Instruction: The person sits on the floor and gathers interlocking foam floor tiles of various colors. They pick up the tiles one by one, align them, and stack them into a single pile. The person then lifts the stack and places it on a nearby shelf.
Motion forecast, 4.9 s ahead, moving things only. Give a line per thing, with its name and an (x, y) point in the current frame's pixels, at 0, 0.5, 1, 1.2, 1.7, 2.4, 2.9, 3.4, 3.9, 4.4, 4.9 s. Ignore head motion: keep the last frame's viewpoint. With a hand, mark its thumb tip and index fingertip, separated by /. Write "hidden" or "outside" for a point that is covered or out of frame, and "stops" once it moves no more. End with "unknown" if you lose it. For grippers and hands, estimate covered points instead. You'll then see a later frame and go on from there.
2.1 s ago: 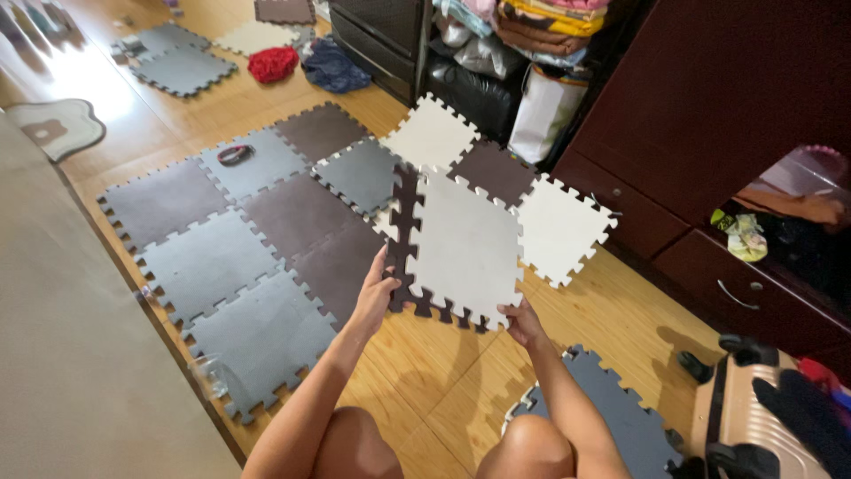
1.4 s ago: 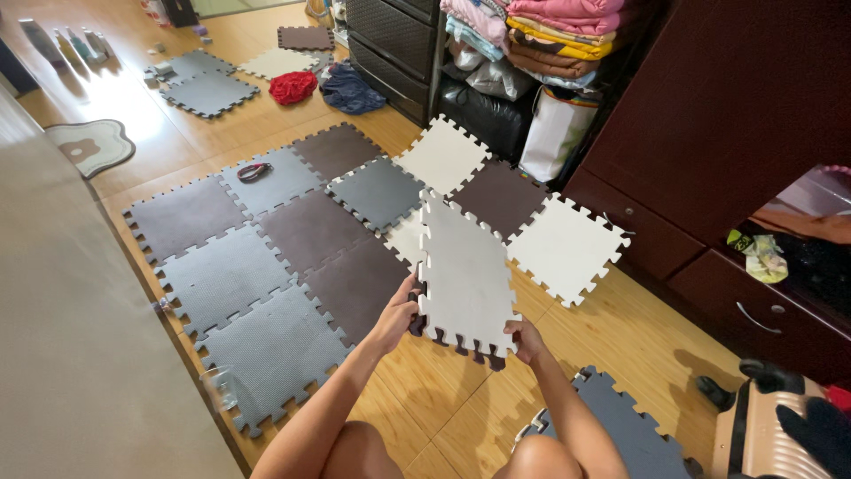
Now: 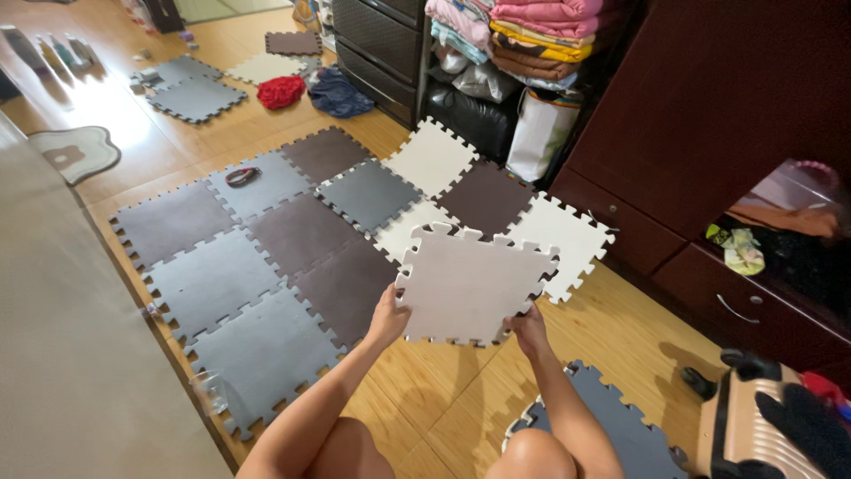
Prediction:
bunch of foam tiles with white top: (468, 285) (465, 315) (458, 321) (454, 319) (485, 331) (615, 427) (617, 449) (615, 459) (613, 455) stops
left hand: (408, 306)/(402, 277) (406, 315)/(390, 285) (405, 315)/(404, 299) (401, 310)/(402, 298) (426, 312)/(415, 289) (438, 332)/(435, 317) (434, 332)/(430, 316) (434, 331)/(431, 315) (432, 331)/(430, 317) (432, 330)/(429, 317) (426, 337)/(422, 329)
right hand: (503, 316)/(510, 292) (501, 327)/(504, 310) (490, 327)/(502, 313) (491, 325)/(497, 327) (532, 336)/(538, 327) (662, 464)/(667, 456) outside/(671, 478) outside outside outside (663, 475)/(704, 478)

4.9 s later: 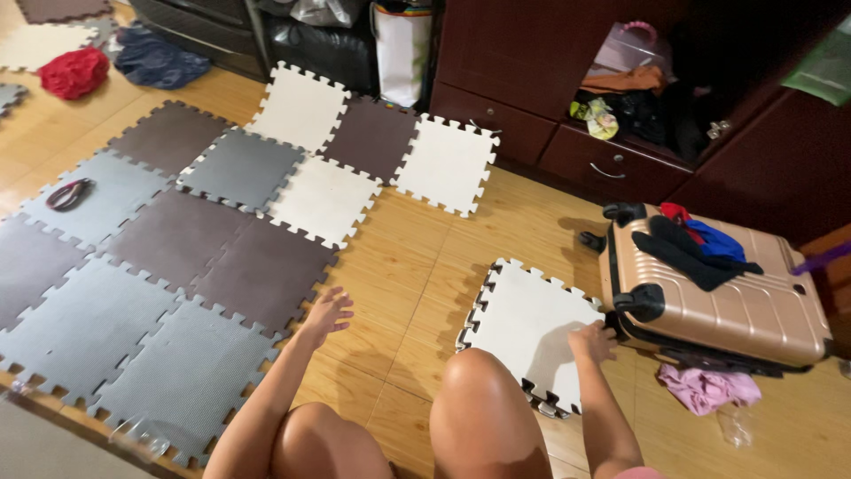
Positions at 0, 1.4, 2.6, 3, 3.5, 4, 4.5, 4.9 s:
gray foam tile: (186, 377) (186, 377) (182, 368) (184, 344) (246, 310) (396, 258) (433, 262) (435, 261)
multicolored interlocked foam mat: (181, 236) (181, 236) (181, 236) (181, 236) (203, 234) (237, 250) stops
left hand: (346, 296)/(341, 289) (275, 357)/(273, 353) (270, 334)/(281, 312) (282, 287)/(293, 264) (334, 256)/(336, 232) (433, 255)/(438, 227) (296, 310)/(295, 298) (271, 361)/(263, 338)
right hand: (575, 329)/(603, 319) (399, 293)/(401, 279) (418, 324)/(420, 316) (401, 321)/(402, 315) (381, 305)/(369, 303) (412, 276)/(414, 272) (435, 270)/(439, 273) (439, 270)/(442, 271)

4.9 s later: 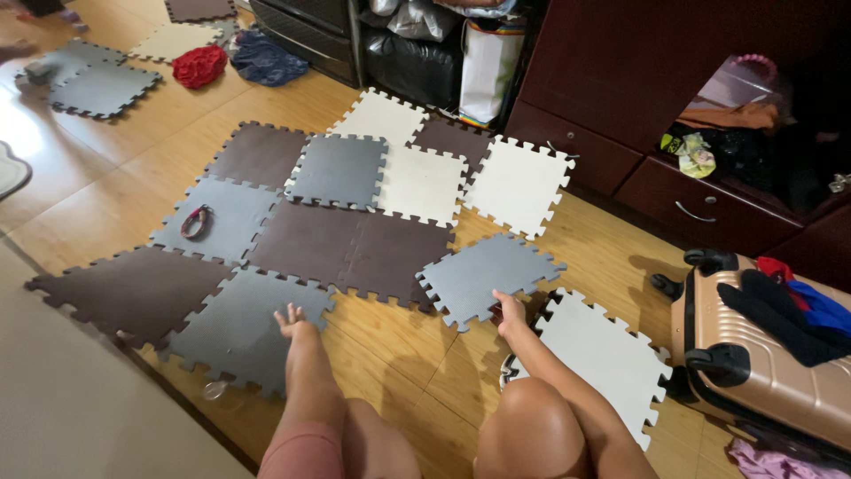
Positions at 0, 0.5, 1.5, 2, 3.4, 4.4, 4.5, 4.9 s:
gray foam tile: (488, 277) (489, 277) (473, 277) (517, 255) (443, 286) (327, 268) stops
gray foam tile: (247, 329) (250, 319) (295, 265) (434, 198) (441, 281) (327, 263) stops
dark brown foam tile: (396, 258) (396, 258) (396, 258) (396, 258) (396, 258) (396, 258) (396, 258) (417, 245)
multicolored interlocked foam mat: (306, 237) (306, 237) (312, 221) (323, 210) stops
left hand: (319, 346)/(315, 323) (325, 348)/(320, 321) (352, 251)/(345, 243) (420, 258)/(425, 204) (401, 265)/(377, 262) (295, 262)/(273, 267) stops
right hand: (492, 286)/(495, 288) (494, 286)/(496, 285) (477, 287)/(480, 289) (517, 273)/(515, 274) (486, 291)/(480, 284) (451, 286)/(459, 287) (449, 283)/(458, 283) (450, 270)/(458, 275)

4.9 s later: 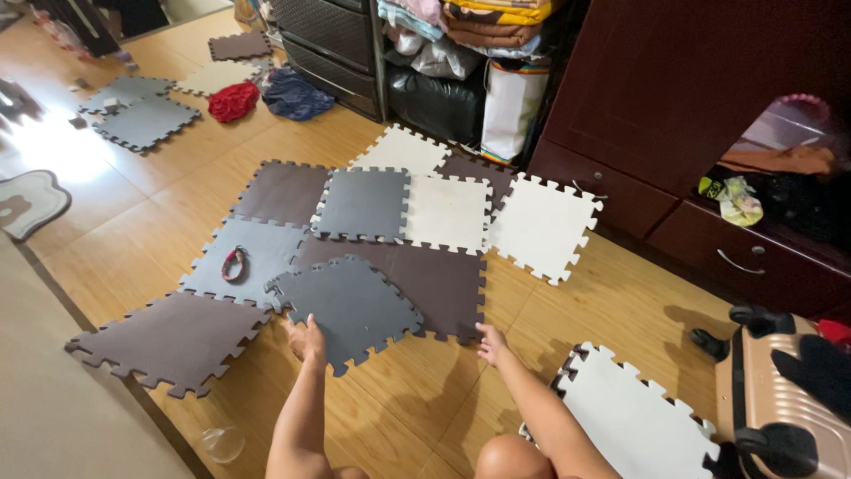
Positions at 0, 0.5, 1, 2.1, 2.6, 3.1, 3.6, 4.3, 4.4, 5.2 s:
gray foam tile: (346, 313) (347, 308) (357, 305) (376, 324) (377, 321) (373, 321) (373, 324) (389, 301) (398, 301) (403, 263)
gray foam tile: (346, 309) (347, 304) (357, 301) (379, 320) (380, 317) (376, 317) (376, 320) (391, 298) (401, 298) (406, 260)
dark brown foam tile: (440, 290) (438, 277) (445, 286) (506, 337) (496, 339) (504, 332) (518, 290) (589, 286) (576, 279) (516, 288)
multicolored interlocked foam mat: (344, 249) (344, 244) (348, 263) (375, 332) (364, 363) (368, 344) (372, 385) stops
left hand: (311, 311)/(286, 313) (308, 309)/(288, 317) (314, 301)/(293, 311) (344, 306)/(321, 304) (347, 306)/(324, 304) (349, 313)/(316, 298) (346, 318)/(312, 299) (364, 297)/(336, 279) (371, 296)/(345, 278) (385, 273)/(356, 258)
right hand: (474, 319)/(482, 323) (464, 296)/(469, 294) (471, 313)/(473, 288) (540, 331)/(555, 303) (521, 363)/(500, 336) (531, 333)/(541, 326) (564, 296)/(577, 307) (591, 316)/(600, 317) (584, 313)/(592, 310) (549, 333)/(540, 313)

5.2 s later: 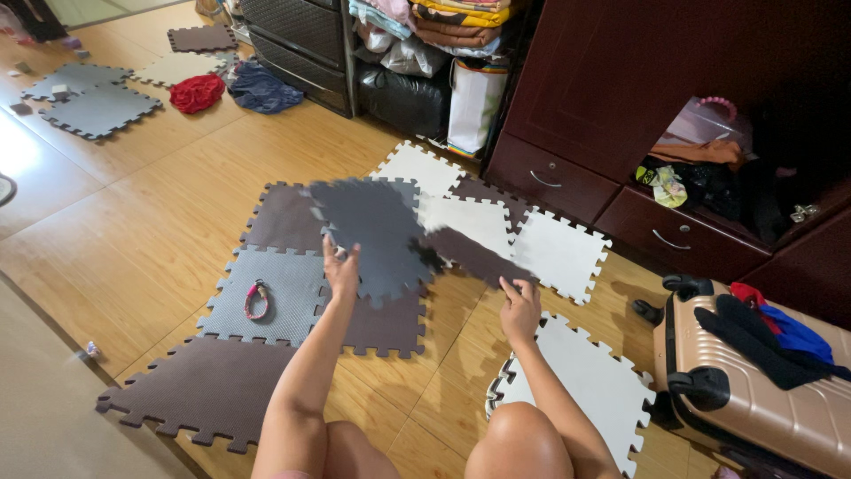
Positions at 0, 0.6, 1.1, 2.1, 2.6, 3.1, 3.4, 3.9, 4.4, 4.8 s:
gray foam tile: (372, 241) (379, 221) (406, 221) (375, 263) (375, 263) (376, 257) (379, 259) (434, 268) hidden hidden
gray foam tile: (375, 238) (382, 218) (410, 219) (379, 260) (378, 261) (380, 254) (383, 256) (438, 265) hidden hidden
dark brown foam tile: (476, 257) (466, 312) (466, 312) (468, 306) (482, 277) (540, 237) (462, 259) (454, 264) (458, 271) (444, 304)
left hand: (356, 250)/(327, 237) (362, 235)/(332, 226) (384, 238)/(359, 221) (363, 269)/(340, 245) (353, 265)/(330, 244) (360, 263)/(339, 243) (374, 262)/(360, 242) (398, 278)/(393, 256) (391, 283)/(382, 255) (391, 303)/(384, 270)
right hand: (506, 298)/(498, 281) (457, 307)/(440, 269) (471, 312)/(486, 276) (483, 335)/(482, 347) (489, 302)/(496, 304) (550, 286)/(559, 279) (517, 294)/(518, 277) (500, 298)/(501, 286) (491, 300)/(502, 285) (484, 317)/(496, 298)

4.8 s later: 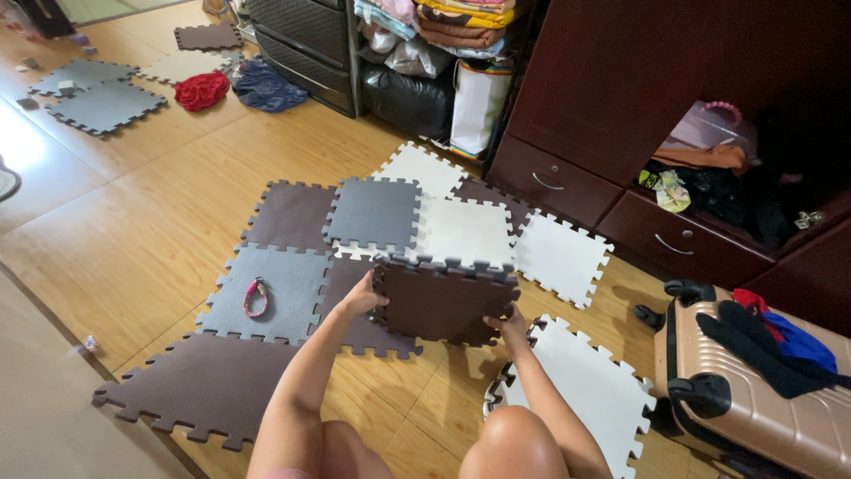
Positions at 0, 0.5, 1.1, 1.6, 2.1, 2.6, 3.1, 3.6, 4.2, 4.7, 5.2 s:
dark brown foam tile: (443, 302) (443, 307) (451, 303) (490, 308) (586, 394) (592, 400) (592, 399) (589, 396) (592, 389) stops
left hand: (390, 300)/(384, 267) (392, 321)/(380, 299) (398, 292)/(386, 286) (435, 279)/(422, 256) (452, 296)/(437, 276) (444, 299)/(429, 278) (440, 301)/(426, 279) (430, 303)/(415, 282) (395, 335)/(387, 317) (384, 348)/(382, 332) (367, 336)/(368, 324)
right hand: (482, 316)/(495, 298) (472, 335)/(484, 319) (481, 322)/(491, 325) (545, 327)/(543, 321) (642, 418)/(633, 414) (650, 427)/(652, 421) (647, 423)/(659, 418) (644, 423)/(656, 431) (540, 332)/(558, 314) (462, 313)/(461, 314) (409, 322)/(412, 329)

